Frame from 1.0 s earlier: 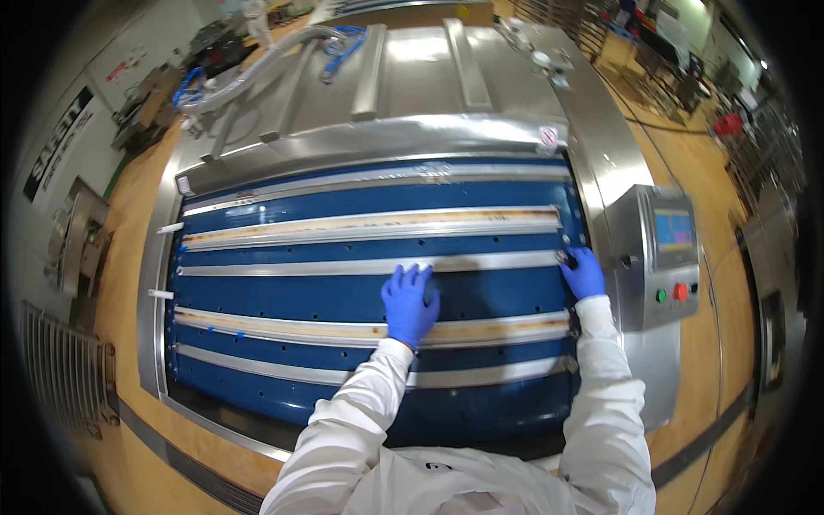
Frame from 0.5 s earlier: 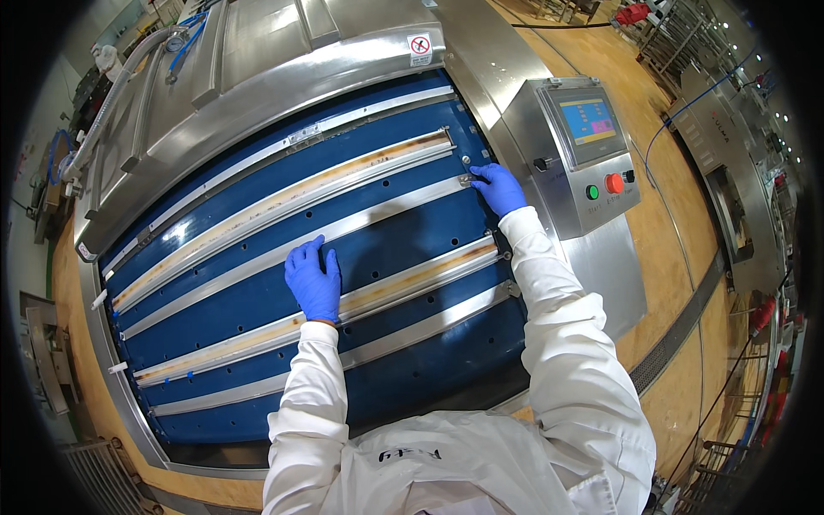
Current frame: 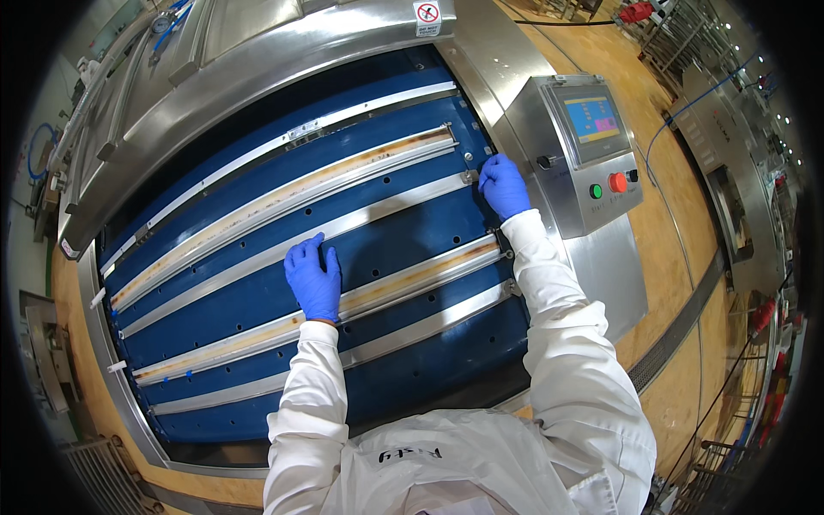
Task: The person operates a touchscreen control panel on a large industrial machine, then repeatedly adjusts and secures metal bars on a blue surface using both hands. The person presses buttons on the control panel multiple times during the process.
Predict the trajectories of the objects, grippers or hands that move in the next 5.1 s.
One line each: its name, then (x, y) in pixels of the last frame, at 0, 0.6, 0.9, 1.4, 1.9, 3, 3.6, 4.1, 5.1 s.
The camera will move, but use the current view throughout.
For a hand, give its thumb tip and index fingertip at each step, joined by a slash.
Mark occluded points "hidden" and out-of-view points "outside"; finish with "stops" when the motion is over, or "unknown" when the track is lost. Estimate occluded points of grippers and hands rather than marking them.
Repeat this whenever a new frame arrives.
flat metal guide bar: (348, 359) (348, 359) (348, 359) (345, 353) (337, 348) (340, 352) (329, 351) (329, 345) (271, 370)
flat metal guide bar: (281, 254) (284, 252) (285, 248) (281, 232) stops
left hand: (329, 251)/(320, 237) (329, 252)/(319, 237) (327, 251)/(313, 234) (404, 352)/(401, 340) (402, 346)/(402, 339) (398, 350)/(405, 342) (406, 345)/(414, 334) (409, 341)/(415, 330) (182, 415)/(171, 412)
right hand: (484, 174)/(475, 172) (468, 179)/(467, 175) (467, 179)/(467, 171) (512, 294)/(512, 270) (507, 281)/(510, 272) (518, 287)/(509, 279) (521, 271)/(526, 266) (520, 272)/(529, 266) (392, 336)/(397, 326)

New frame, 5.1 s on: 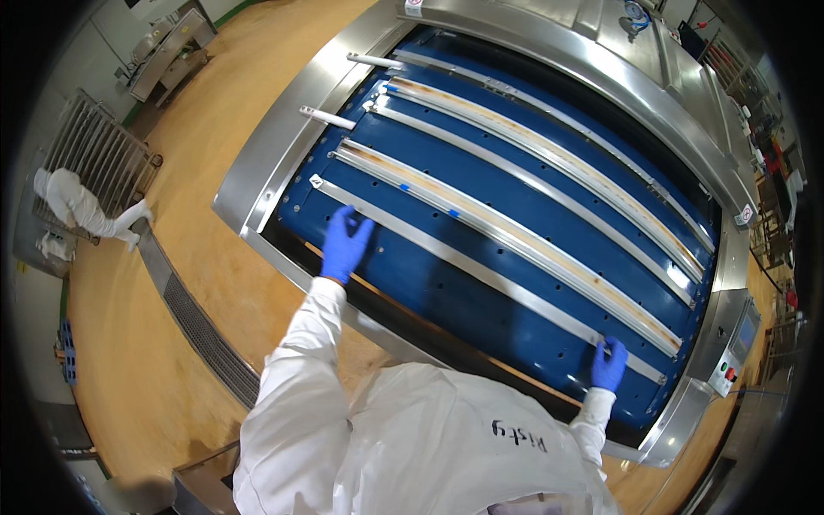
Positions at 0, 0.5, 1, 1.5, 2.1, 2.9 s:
flat metal guide bar: (496, 281) (467, 265) (469, 271) (461, 267) (461, 264) (457, 259)
left hand: (371, 223)/(352, 208) (328, 187)/(316, 188) (325, 185)/(315, 188) (320, 178)/(316, 190) (315, 181)/(311, 184) (361, 114)/(349, 114)
right hand: (600, 343)/(607, 340) (486, 312)/(498, 281) (485, 305)/(496, 284) (487, 297)/(496, 294) (487, 291)/(496, 290) (500, 247)/(508, 236)

